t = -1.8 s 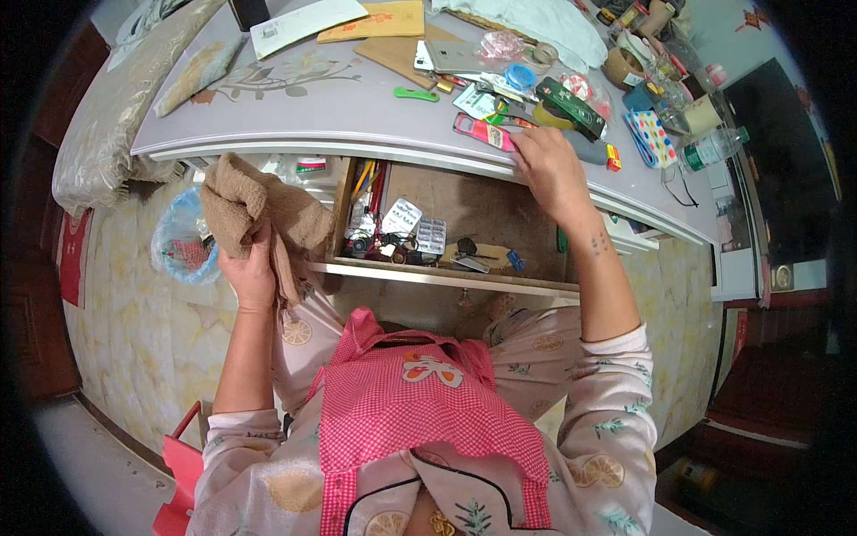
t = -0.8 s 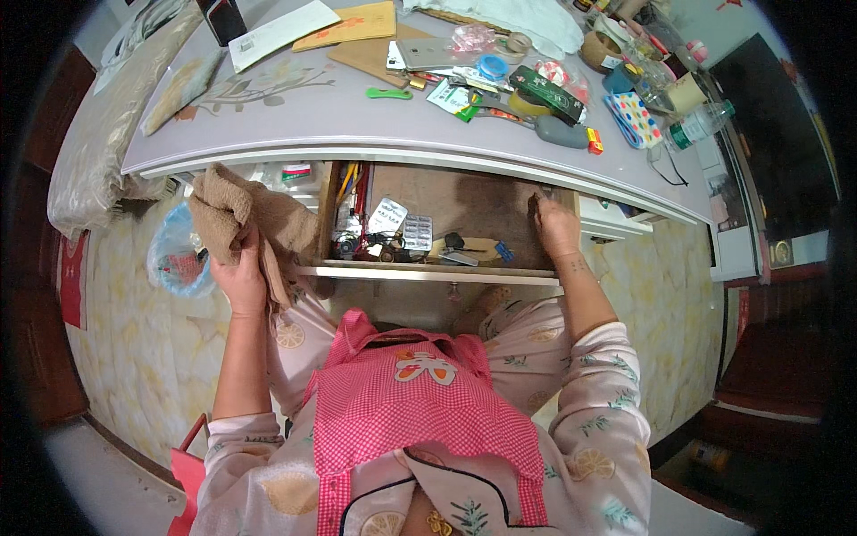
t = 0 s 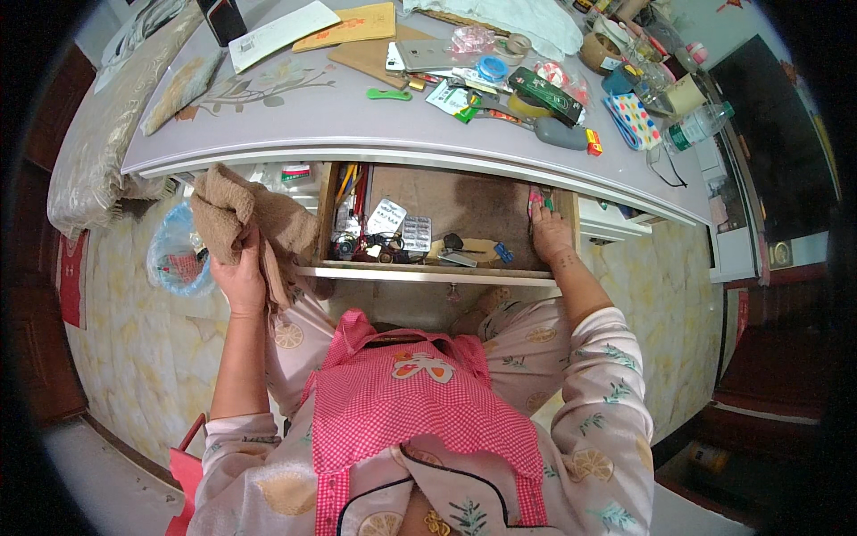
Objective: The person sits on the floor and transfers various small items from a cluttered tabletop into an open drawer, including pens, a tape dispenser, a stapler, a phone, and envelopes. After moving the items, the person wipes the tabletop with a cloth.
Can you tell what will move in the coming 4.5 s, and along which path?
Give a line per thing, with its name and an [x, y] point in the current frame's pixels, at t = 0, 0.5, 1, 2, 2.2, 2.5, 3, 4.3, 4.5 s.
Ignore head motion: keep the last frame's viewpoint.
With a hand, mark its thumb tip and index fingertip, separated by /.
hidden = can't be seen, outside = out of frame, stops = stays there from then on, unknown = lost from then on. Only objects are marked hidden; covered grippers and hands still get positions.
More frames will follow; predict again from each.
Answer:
pink tube: [534, 200] [529, 204] [518, 212] stops
white and green packet: [454, 100] [454, 100] [454, 100] [444, 95] [438, 96] [414, 126] [420, 174] [419, 251] [419, 251]
metal bottle opener: [498, 114] [498, 114] [498, 114] [498, 114] [498, 114] [498, 114] [498, 114] [476, 135] [467, 148]
right hand: [540, 227]/[539, 206] [517, 209]/[507, 200] [512, 122]/[505, 106] [459, 106]/[465, 101] [455, 106]/[457, 106] [434, 138]/[422, 121] [443, 183]/[429, 165] [509, 151]/[499, 134] [501, 164]/[491, 144]

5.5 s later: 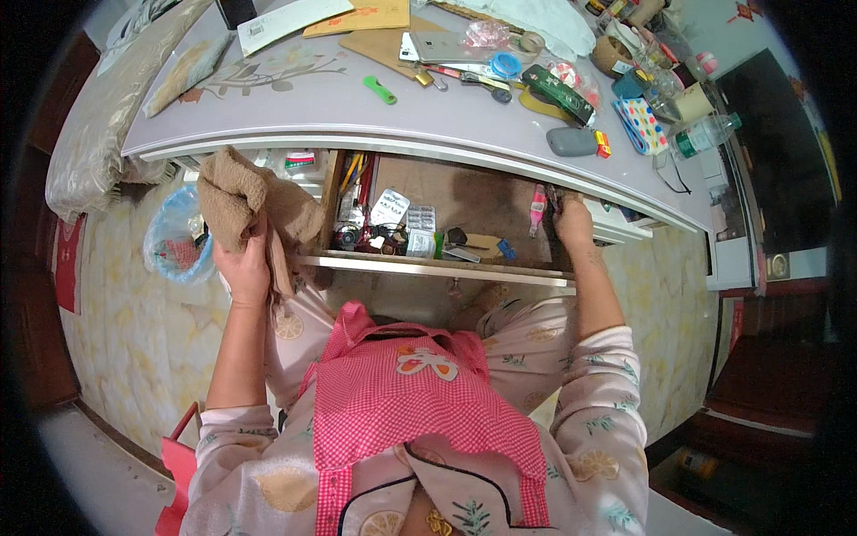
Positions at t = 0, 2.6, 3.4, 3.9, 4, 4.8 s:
small green folding knife: [380, 90] [380, 90] [380, 90] [380, 90] [380, 90] [495, 206]
left hand: [259, 222]/[245, 206] [274, 220]/[256, 206] [280, 217]/[260, 204] [281, 220]/[264, 204] [284, 218]/[266, 203] [260, 224]/[243, 206]

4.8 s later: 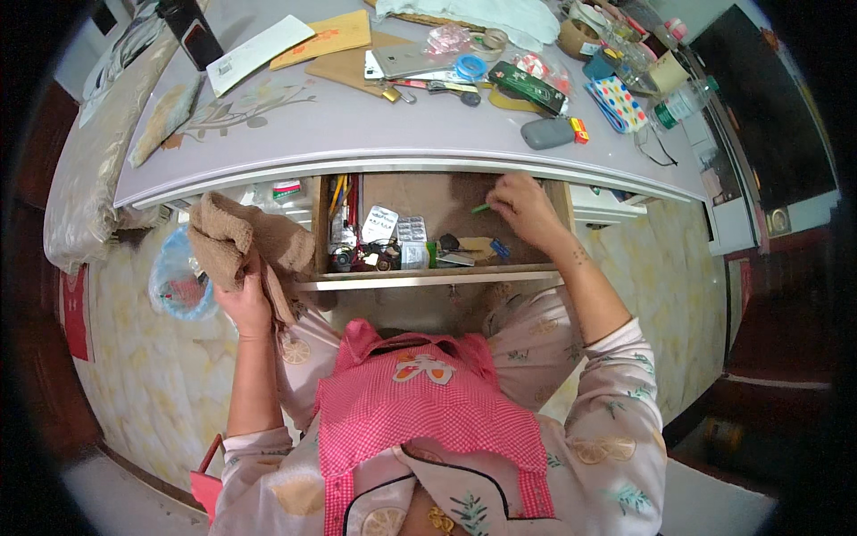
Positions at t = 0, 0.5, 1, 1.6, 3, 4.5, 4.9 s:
brown cloth: [241, 241] [243, 243] [243, 240] [246, 240] [255, 231] [249, 238] [249, 237]
small green folding knife: [482, 208] [485, 235] [488, 262] stops
gray oval case: [546, 133] [546, 133] [546, 133] [546, 133] [546, 133] [525, 246] [524, 245]
right hand: [494, 209]/[490, 201] [492, 248]/[485, 248] [482, 227]/[478, 223] [531, 106]/[545, 73] [504, 188]/[505, 174] [540, 244]/[530, 236] [540, 241]/[533, 236]

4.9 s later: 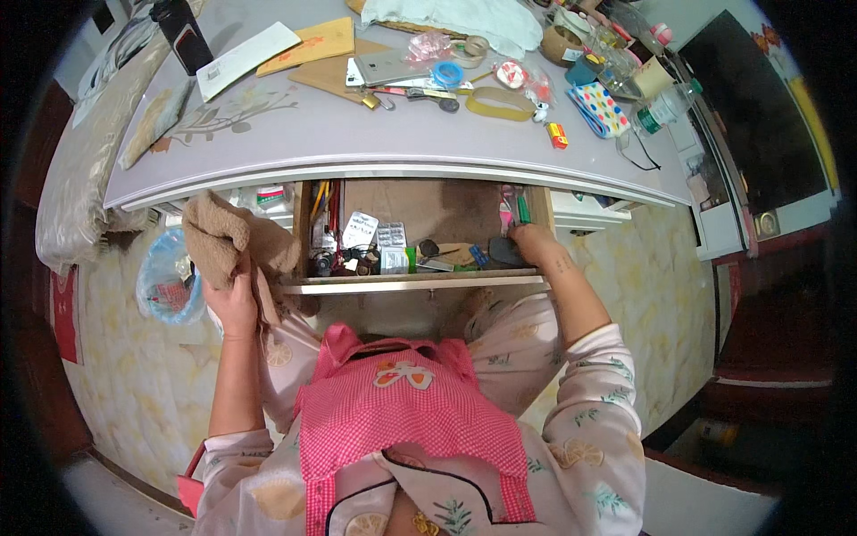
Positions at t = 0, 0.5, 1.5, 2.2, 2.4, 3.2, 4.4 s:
small red and yellow box: [557, 135] [558, 132] [512, 226] [518, 235] stops
yellowish tape loop: [501, 105] [501, 105] [501, 105] [501, 105] [496, 105] [472, 217] [491, 206]
right hand: [521, 246]/[514, 242] [557, 133]/[569, 116] [520, 230]/[517, 219] [525, 178]/[519, 164] [520, 132]/[516, 116] [491, 231]/[484, 225] [525, 144]/[532, 127]

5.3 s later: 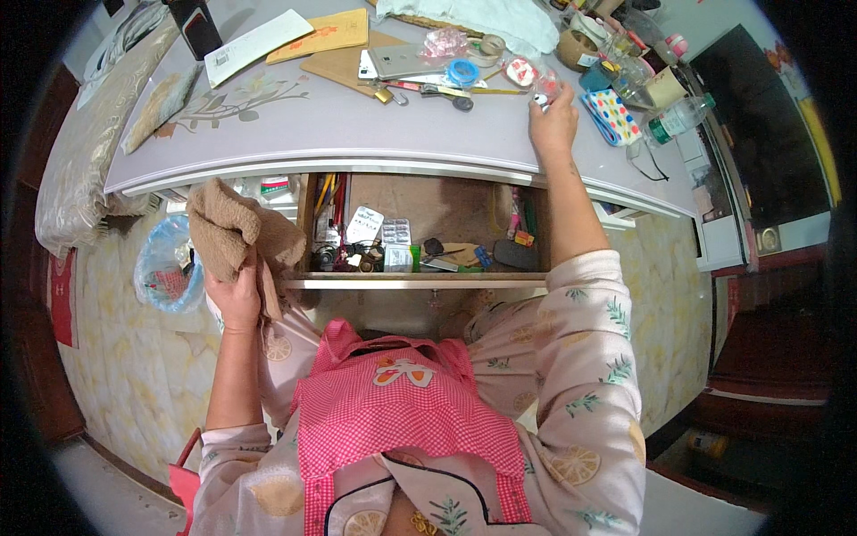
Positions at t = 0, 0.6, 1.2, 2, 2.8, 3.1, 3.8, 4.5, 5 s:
small panda figurine: [542, 102] [522, 164] [505, 209] [501, 224] stops
small panda figurine: [552, 122] [552, 122] [552, 122] [552, 122] [541, 129] [488, 215] [499, 211] stops
right hand: [532, 105]/[561, 84] [505, 208]/[492, 189] [500, 214]/[500, 202] [552, 135]/[556, 123] [533, 139]/[543, 126] [491, 222]/[492, 204] [504, 220]/[504, 203] [526, 123]/[537, 105] [531, 134]/[525, 122]

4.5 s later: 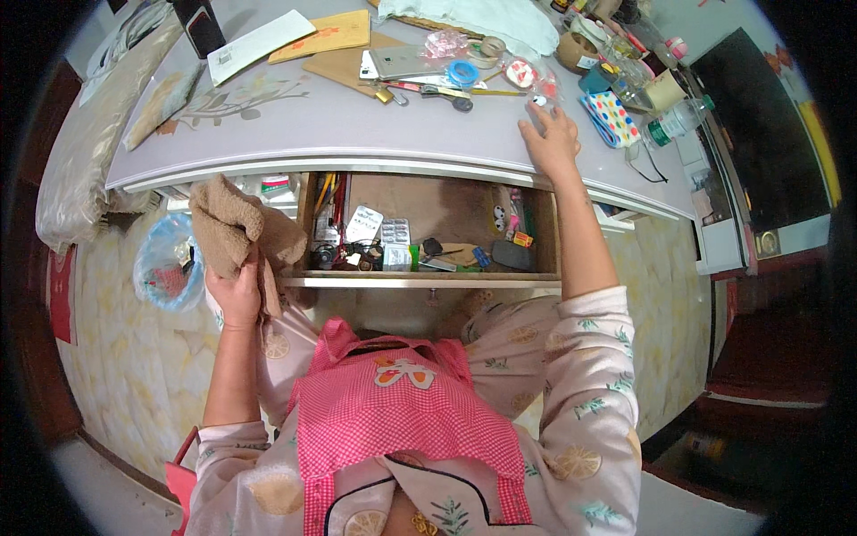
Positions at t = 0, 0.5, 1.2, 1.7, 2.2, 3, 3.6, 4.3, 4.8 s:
small panda figurine: [538, 100] [538, 117] [502, 197] [500, 200] stops
blue tape roll: [462, 74] [462, 74] [462, 74] [462, 74] [462, 74] [479, 102] [517, 234] [505, 257] [505, 257]
right hand: [524, 123]/[535, 106] [529, 134]/[524, 123] [508, 214]/[496, 203] [500, 224]/[493, 217] [470, 122]/[472, 96] [476, 122]/[485, 79] [520, 248]/[512, 217] [508, 237]/[501, 217] [444, 85]/[442, 61]

